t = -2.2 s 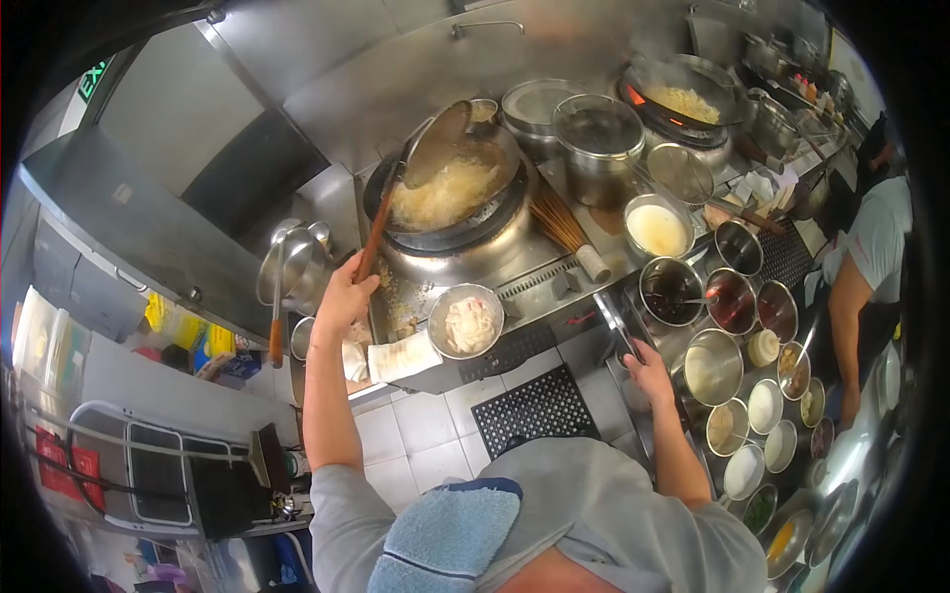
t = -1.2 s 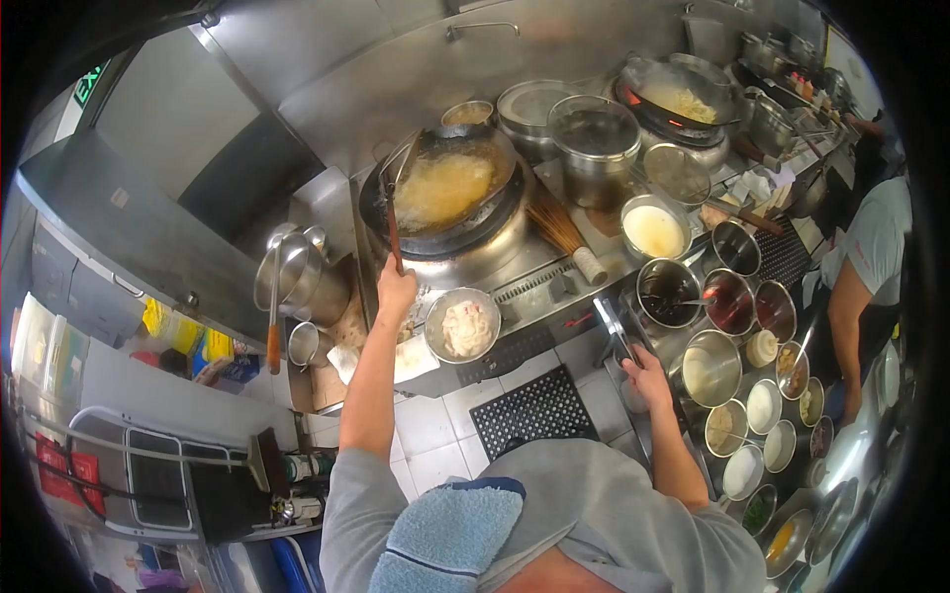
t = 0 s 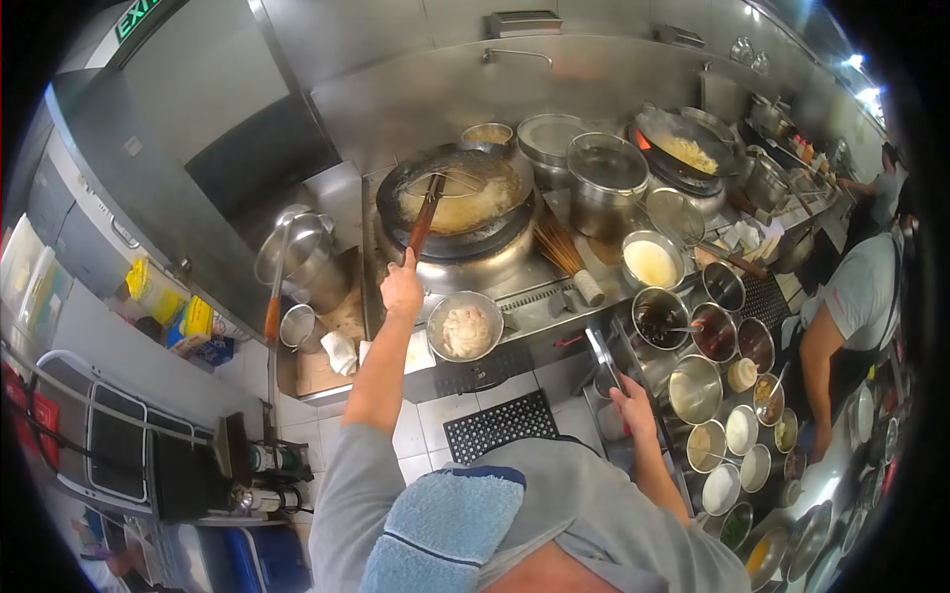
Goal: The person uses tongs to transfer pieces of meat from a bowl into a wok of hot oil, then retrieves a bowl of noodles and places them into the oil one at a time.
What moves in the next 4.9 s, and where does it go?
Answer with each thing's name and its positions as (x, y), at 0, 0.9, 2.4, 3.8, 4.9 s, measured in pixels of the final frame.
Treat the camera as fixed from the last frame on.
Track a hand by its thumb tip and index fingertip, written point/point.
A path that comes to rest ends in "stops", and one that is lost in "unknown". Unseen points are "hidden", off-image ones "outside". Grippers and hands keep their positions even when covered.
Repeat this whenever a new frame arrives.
metal tongs: (606, 362) (597, 357) (509, 186) (486, 253) (438, 100)
steel bowl of battered meat: (465, 328) (465, 328) (473, 284) (462, 270) (404, 257)
left hand: (409, 280)/(406, 248) (416, 290)/(417, 257) (453, 316)/(460, 308) (439, 310)/(435, 315) (393, 293)/(393, 283)
right hand: (611, 390)/(612, 376) (604, 383)/(607, 370) (555, 176)/(541, 164) (523, 249)/(508, 234) (462, 101)/(460, 93)

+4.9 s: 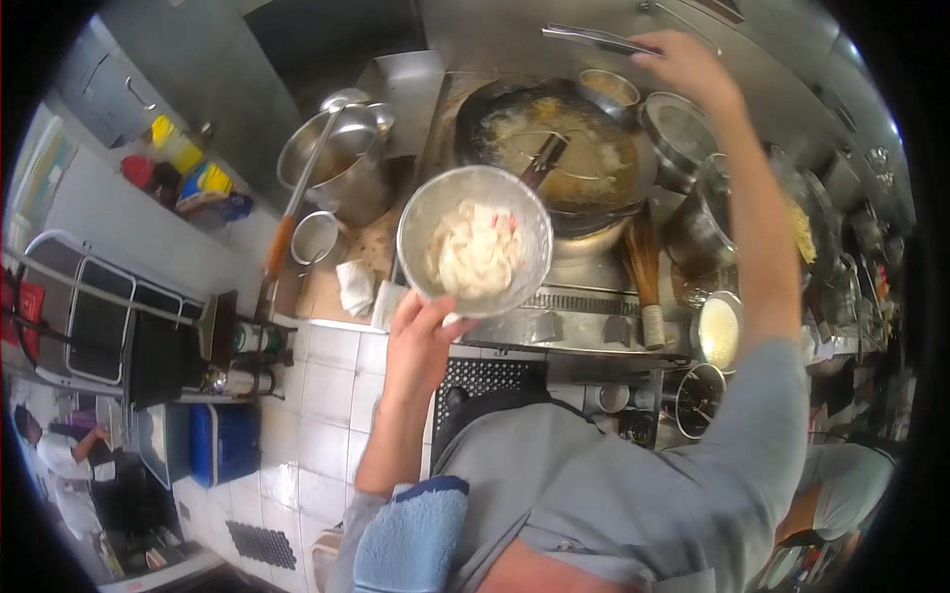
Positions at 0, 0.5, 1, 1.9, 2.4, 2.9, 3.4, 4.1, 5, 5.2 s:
metal tongs: (601, 39) (562, 97) (572, 68) (587, 26) (567, 39) (528, 143) (555, 48) (521, 173) (638, 75) (562, 188)
steel bowl of battered meat: (475, 242) (478, 183) (468, 180) (486, 163) (442, 193) (479, 187) (466, 179) (478, 198) (460, 187) (487, 187)
left hand: (445, 300)/(449, 282) (445, 230)/(453, 215) (437, 220)/(436, 193) (458, 204)/(463, 186) (409, 236)/(415, 220) (448, 229)/(453, 222) (440, 217)/(444, 197) (440, 239)/(448, 232) (428, 233)/(434, 217) (452, 232)/(459, 219)
right hand: (637, 61)/(634, 46) (634, 103)/(621, 82) (617, 106)/(617, 102) (640, 37)/(640, 28) (601, 52)/(608, 42) (591, 139)/(581, 122) (589, 55)/(588, 49) (578, 186)/(571, 163) (673, 98)/(672, 76) (615, 196)/(606, 166)

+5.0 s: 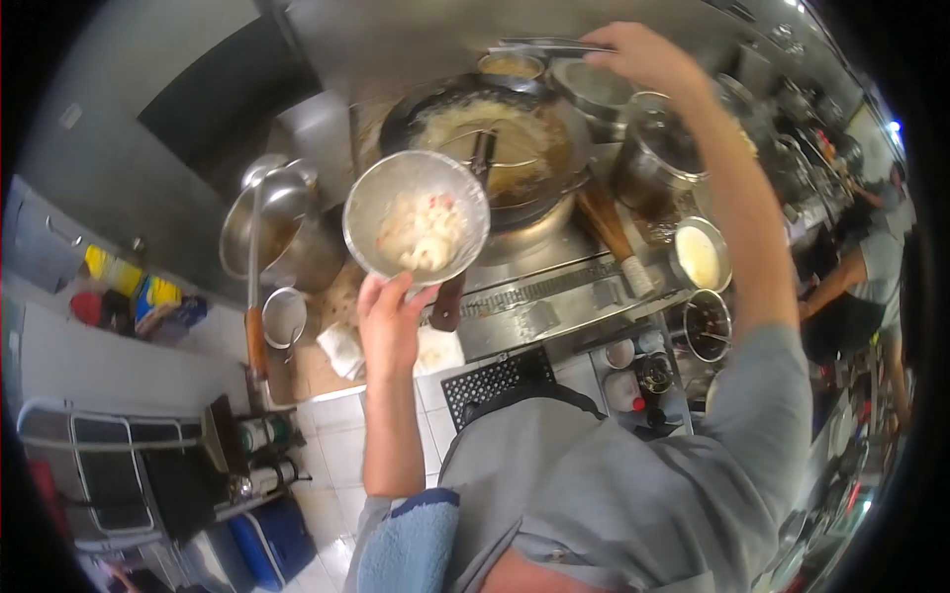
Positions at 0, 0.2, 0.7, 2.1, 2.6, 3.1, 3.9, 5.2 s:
metal tongs: (552, 47) (523, 185) (588, 22) (504, 143) (522, 39) (512, 42) (496, 47) (487, 55)
steel bowl of battered meat: (416, 218) (442, 210) (468, 171) (463, 168) (437, 171) (411, 196) (422, 171) (428, 189)
left hand: (403, 276)/(403, 258) (428, 266)/(430, 251) (456, 224)/(450, 201) (450, 216)/(449, 202) (425, 217)/(416, 196) (415, 246)/(410, 246) (416, 218)/(408, 195) (416, 238)/(412, 216)
right hand: (593, 59)/(584, 38) (578, 175)/(558, 149) (641, 30)/(632, 19) (565, 137)/(549, 122) (555, 35)/(549, 31) (600, 62)/(576, 44) (528, 48)/(531, 40) (516, 52)/(516, 51)

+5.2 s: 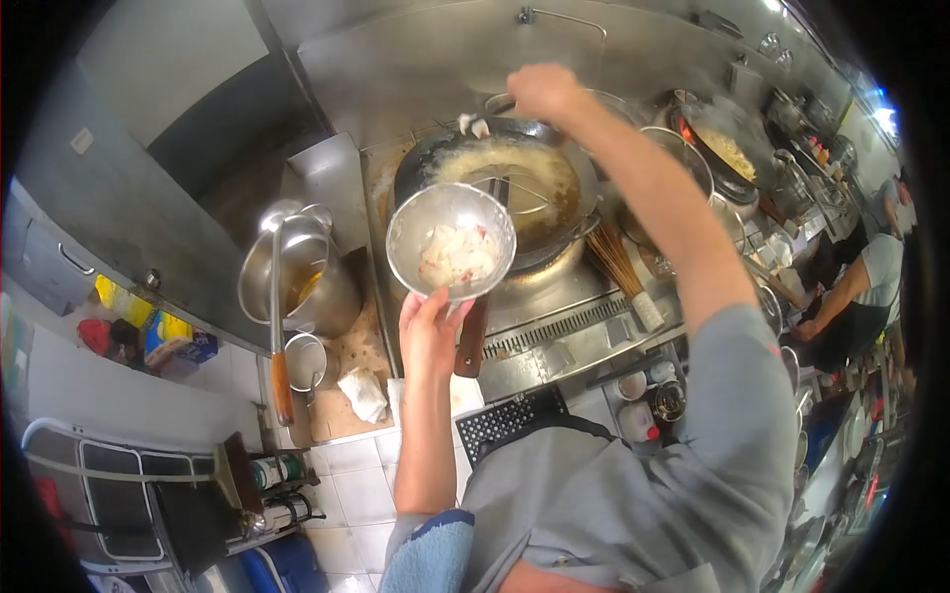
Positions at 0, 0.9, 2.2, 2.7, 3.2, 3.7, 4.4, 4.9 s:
metal tongs: (500, 105) (536, 192) (552, 232) (552, 86) (512, 83) (556, 239) (452, 123) (467, 88)
steel bowl of battered meat: (451, 242) (491, 244) (528, 251) (499, 252) (469, 284) (535, 253) (465, 282) (405, 302)
left hand: (442, 290)/(437, 268) (482, 296)/(479, 301) (520, 303)/(520, 295) (497, 305)/(490, 284) (474, 344)/(471, 342) (527, 309)/(527, 305) (472, 341)/(455, 318) (409, 363)/(402, 346)
right hand: (529, 102)/(527, 100) (595, 185)/(585, 166) (607, 229)/(593, 213) (593, 87)/(583, 74) (545, 90)/(549, 79) (615, 224)/(600, 208) (483, 119)/(483, 116) (512, 97)/(504, 79)

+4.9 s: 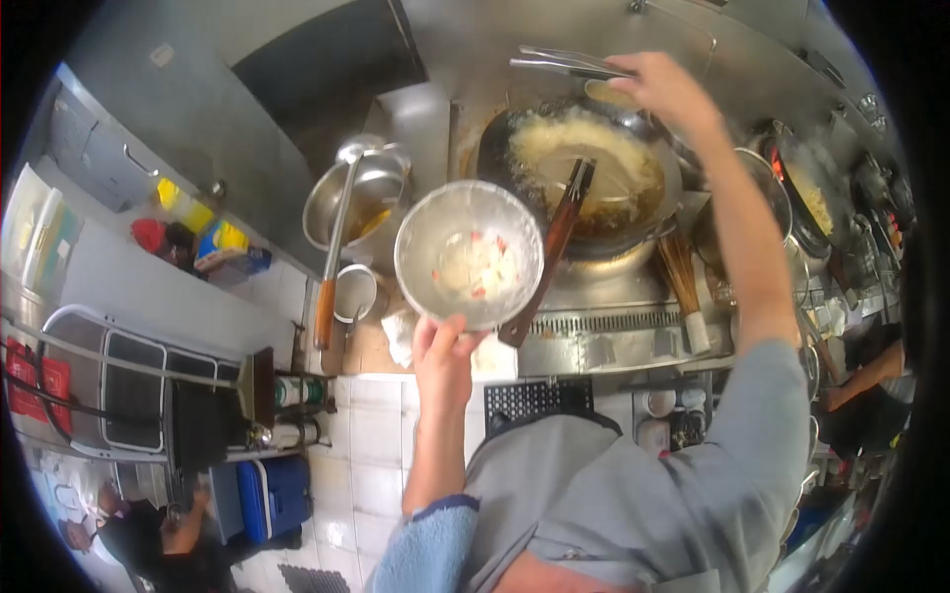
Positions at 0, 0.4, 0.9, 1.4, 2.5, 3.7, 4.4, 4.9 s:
metal tongs: (572, 62) (568, 219) (662, 50) (652, 107) (656, 111) (678, 88) (697, 120) (604, 234)
steel bowl of battered meat: (469, 256) (513, 228) (535, 186) (512, 202) (532, 208) (548, 212) (504, 218) (545, 218)
left hand: (457, 317)/(455, 299) (502, 287)/(503, 269) (523, 233)/(523, 219) (496, 262)/(494, 243) (520, 259)/(516, 259) (532, 259)/(533, 242) (492, 272)/(489, 250) (532, 272)/(525, 272)
right hand: (615, 81)/(610, 63) (630, 217)/(616, 199) (707, 66)/(699, 50) (680, 117)/(683, 112) (693, 119)/(684, 110) (738, 117)/(730, 94) (720, 135)/(725, 121) (658, 243)/(653, 226)

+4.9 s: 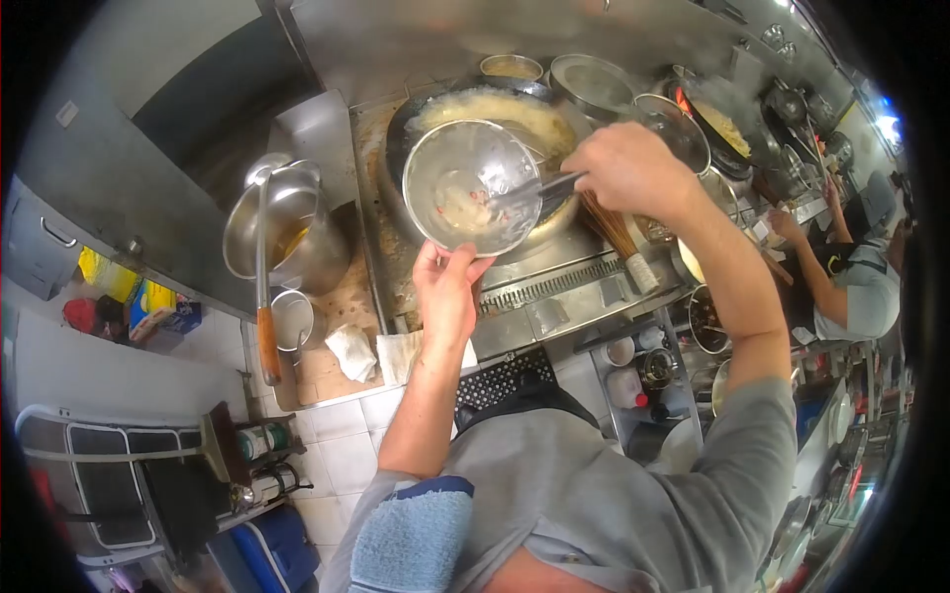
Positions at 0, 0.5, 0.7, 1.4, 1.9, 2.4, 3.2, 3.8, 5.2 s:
metal tongs: (534, 191) (544, 32) (525, 63) (582, 165) (653, 353) (627, 344) (524, 219) (496, 87) outside
steel bowl of battered meat: (472, 188) (467, 185) (461, 198) (467, 253) (621, 341) (579, 335) (494, 215) (449, 231) outside
left hand: (471, 245)/(464, 246) (446, 255)/(439, 240) (434, 287)/(423, 274) (456, 306)/(453, 302) (562, 369)/(564, 363) (537, 369)/(537, 362) (481, 267)/(477, 265) (432, 296)/(427, 275) outside
right hand: (591, 187)/(582, 173) (586, 31)/(577, 24) (550, 59)/(547, 54) (643, 208)/(635, 171) (693, 389)/(698, 370) (680, 379)/(681, 355) (588, 226)/(583, 210) (526, 86)/(524, 84) outside

